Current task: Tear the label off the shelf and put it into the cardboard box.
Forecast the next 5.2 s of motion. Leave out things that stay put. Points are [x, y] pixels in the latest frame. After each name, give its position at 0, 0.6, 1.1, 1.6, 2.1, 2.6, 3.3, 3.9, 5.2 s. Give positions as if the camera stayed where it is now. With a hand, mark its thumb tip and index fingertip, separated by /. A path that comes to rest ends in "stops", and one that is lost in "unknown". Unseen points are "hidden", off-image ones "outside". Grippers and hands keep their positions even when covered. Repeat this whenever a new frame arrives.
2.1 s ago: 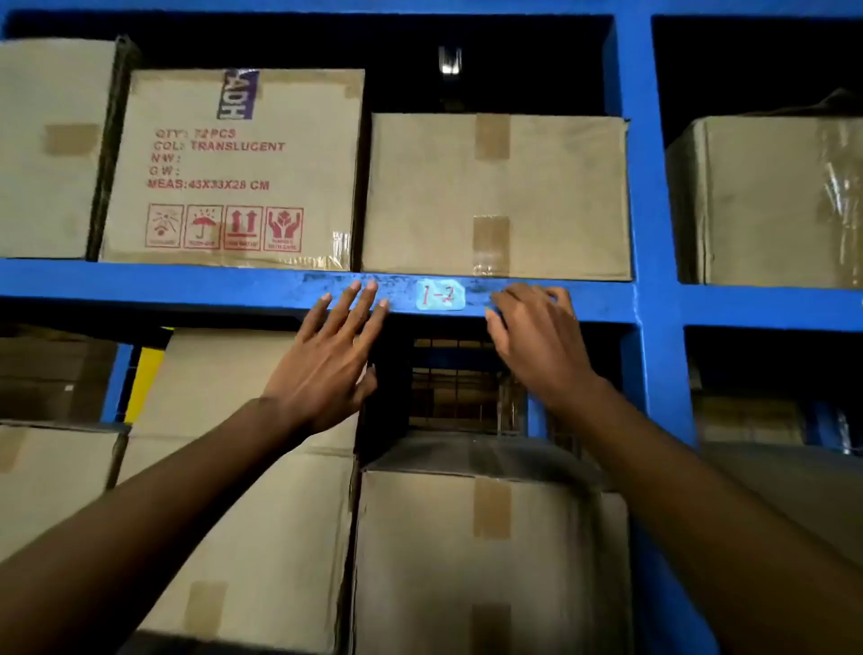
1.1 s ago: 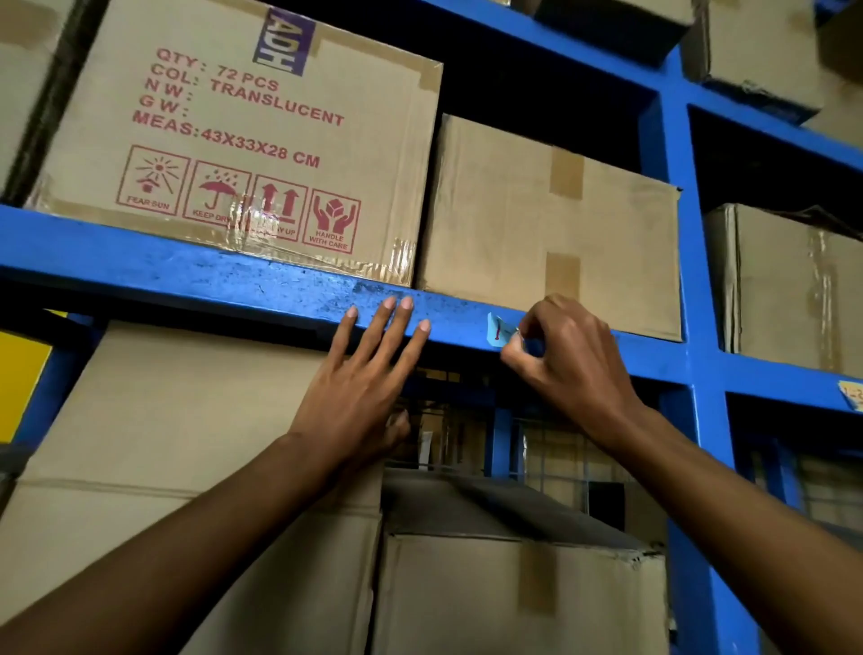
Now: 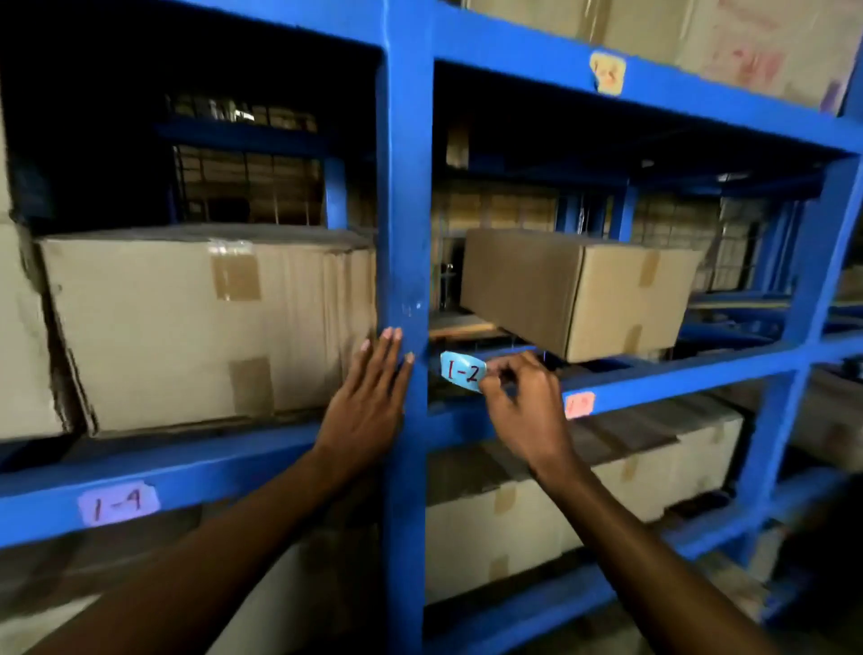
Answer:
light blue 1-2 label: [462, 370] outside outside outside stops
purple 1-4 label: [119, 502] [119, 502] [119, 502] [119, 502] [119, 502] [119, 502] [78, 509] [90, 567] outside
left hand: [402, 402]/[405, 354] [406, 652]/[419, 584] outside/[422, 605] outside/[423, 612] [287, 654]/[323, 569] outside outside outside [399, 637]/[420, 575]
right hand: [488, 373]/[485, 371] outside outside outside [374, 642]/[372, 630] [127, 498]/[172, 464] [108, 491]/[132, 463] [150, 555]/[136, 538] outside

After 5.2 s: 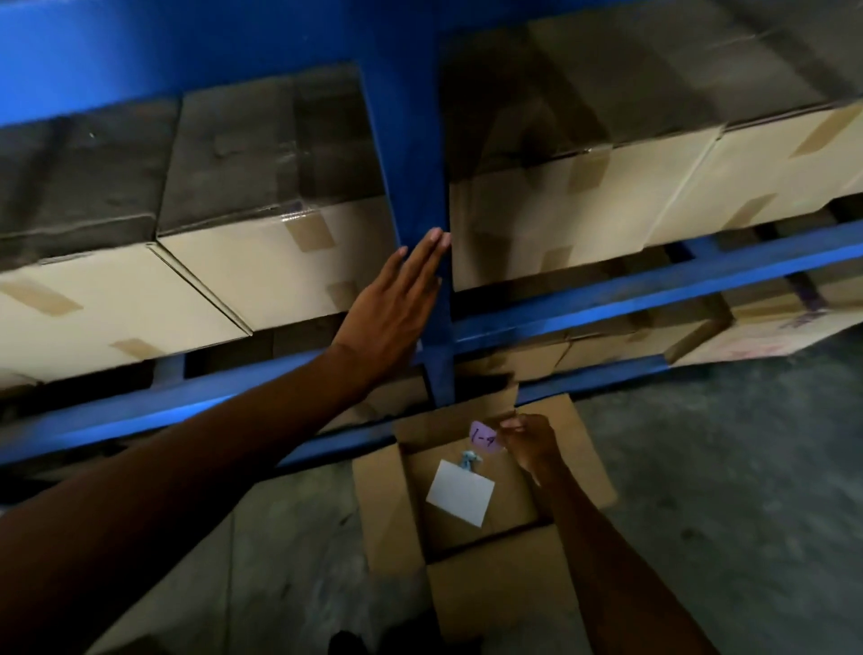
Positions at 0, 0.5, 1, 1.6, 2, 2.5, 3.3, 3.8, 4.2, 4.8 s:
purple 1-4 label: [484, 436] [476, 451] [428, 522] stops
right hand: [498, 437]/[499, 431] [502, 447]/[499, 441] [514, 438]/[514, 431] outside unknown

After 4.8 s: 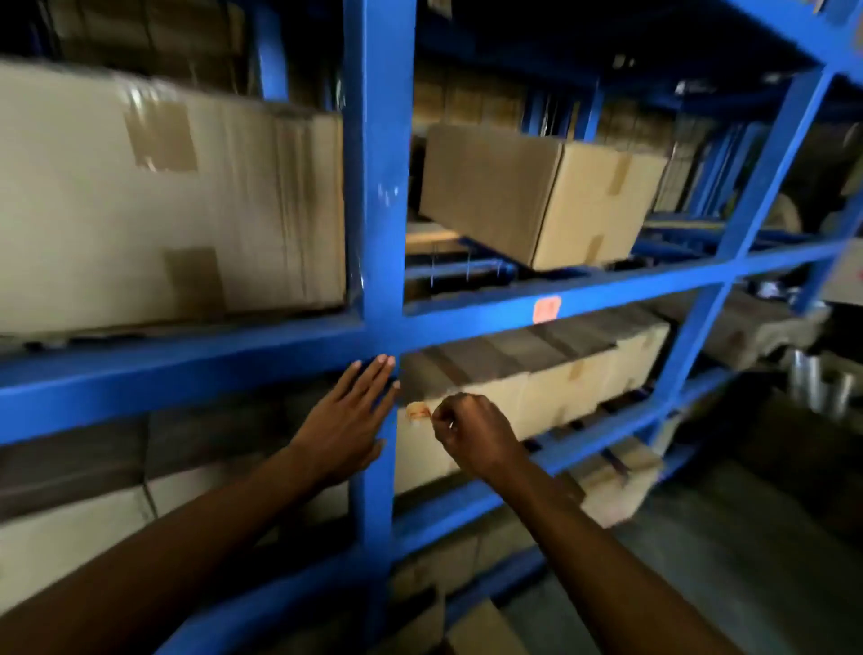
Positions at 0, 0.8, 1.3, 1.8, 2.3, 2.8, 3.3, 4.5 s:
pale orange 1-3 label: [419, 411] outside stops
salmon pink 1-5 label: [546, 309] [546, 309] [546, 309] [546, 309] [546, 301] [552, 303] [483, 447] outside
left hand: [388, 437]/[396, 375] [365, 530]/[382, 469] [382, 521]/[397, 461] [466, 373]/[484, 309] [468, 382]/[477, 305] [467, 381]/[486, 311] [390, 481]/[405, 438] [382, 579]/[406, 517]
right hand: [439, 420]/[437, 426] [433, 640]/[437, 636] [463, 595]/[461, 599] [559, 338]/[561, 328] [553, 303]/[559, 293] [549, 307]/[555, 314] [497, 454]/[490, 457] outside

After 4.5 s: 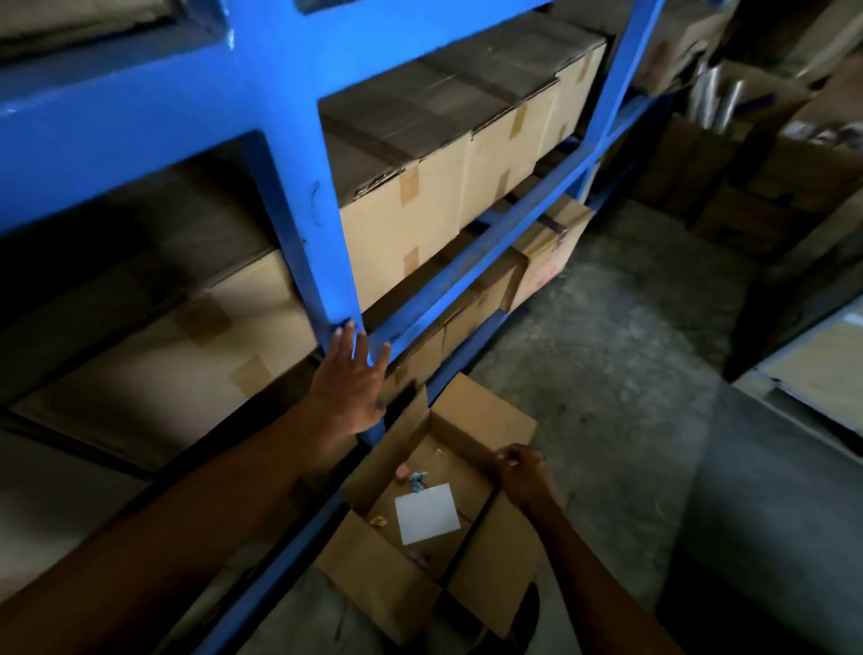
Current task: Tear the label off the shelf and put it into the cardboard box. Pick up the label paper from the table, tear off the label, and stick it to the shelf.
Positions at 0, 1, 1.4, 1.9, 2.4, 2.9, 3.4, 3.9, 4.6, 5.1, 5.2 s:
white label sheet: hidden outside outside outside [708, 368] [67, 497] hidden hidden hidden hidden hidden
lime green 1-2 label: hidden outside outside outside [655, 241] outside hidden hidden hidden hidden hidden
blue 1-4 label: hidden outside outside outside [660, 332] outside hidden hidden hidden hidden hidden
teal 1-3 label: hidden outside outside outside [786, 232] hidden hidden hidden hidden hidden hidden
left hand: [383, 400]/[387, 337] outside outside outside [702, 338]/[706, 306] [88, 371]/[85, 312] unknown
right hand: [497, 456]/[492, 461] outside outside outside [819, 301]/[821, 226] outside unknown

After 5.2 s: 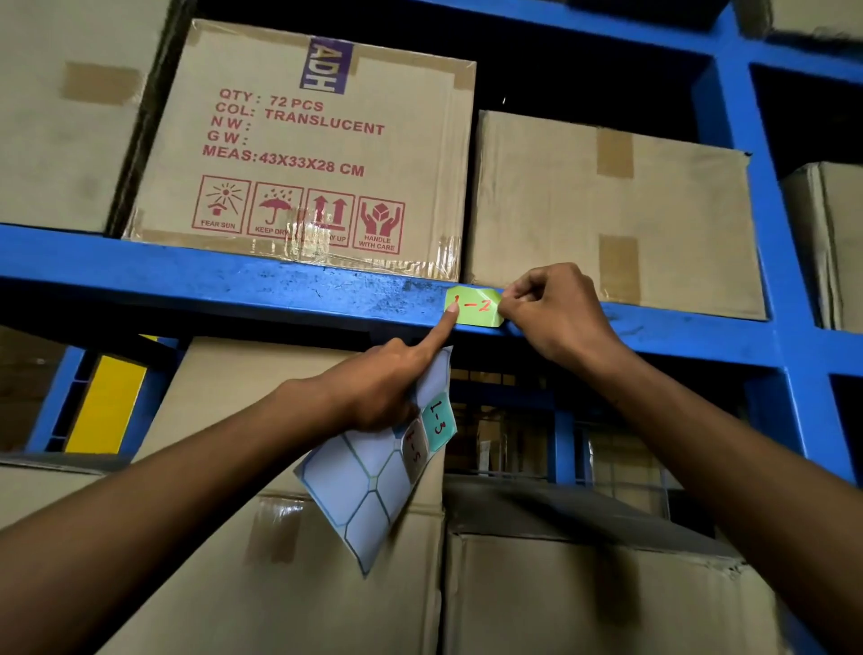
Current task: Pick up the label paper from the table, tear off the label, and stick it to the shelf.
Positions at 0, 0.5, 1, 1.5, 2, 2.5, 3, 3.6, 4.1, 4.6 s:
white label sheet: [384, 459] [381, 460] [378, 431] [371, 432] [356, 472] [396, 518] [479, 620] outside outside outside
blue 1-4 label: hidden hidden hidden hidden hidden hidden [441, 544] outside outside outside
teal 1-3 label: [438, 419] [436, 420] [428, 399] [417, 404] [409, 428] [449, 458] [509, 486] outside outside outside
left hand: [413, 401]/[451, 295] [411, 406]/[451, 295] [408, 382]/[454, 273] [397, 383]/[449, 278] [392, 395]/[448, 300] [414, 449]/[422, 337] [416, 467]/[405, 388] outside outside outside
right hand: [502, 299]/[498, 306] [507, 301]/[510, 282] [513, 332]/[492, 278] [518, 366]/[503, 300] [529, 376]/[509, 309] [521, 394]/[508, 343] [487, 531]/[477, 493] outside outside outside

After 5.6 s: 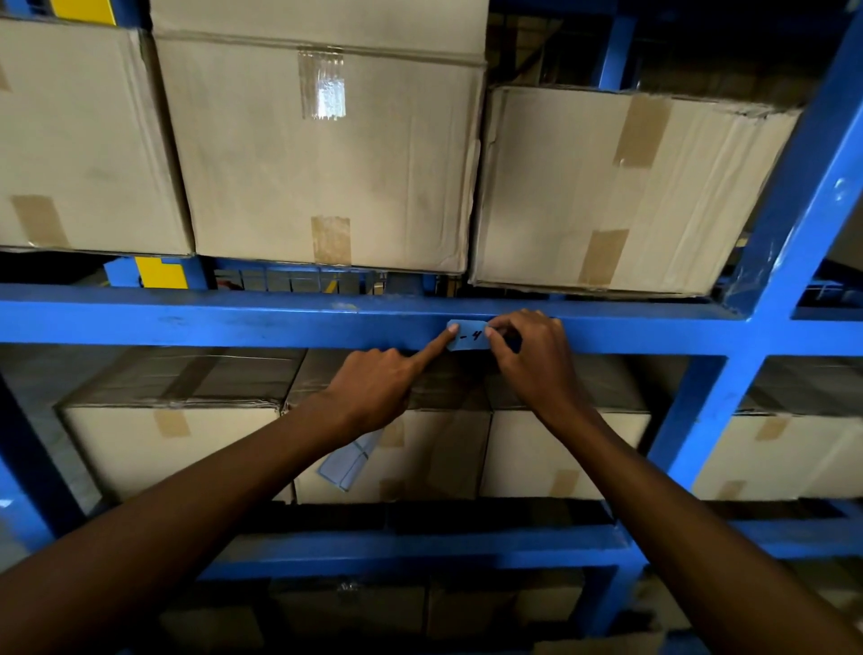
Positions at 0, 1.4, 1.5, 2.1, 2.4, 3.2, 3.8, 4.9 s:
white label sheet: [351, 456] [313, 458] [314, 457] [406, 357] [430, 369] outside outside outside
left hand: [415, 374]/[450, 308] [406, 371]/[451, 325] [404, 369]/[449, 326] [398, 372]/[451, 337] [414, 385]/[465, 337] outside/[855, 265] outside outside
right hand: [487, 329]/[490, 328] [485, 343]/[502, 302] [485, 350]/[502, 303] [476, 348]/[497, 304] [526, 324]/[528, 305] outside outside outside

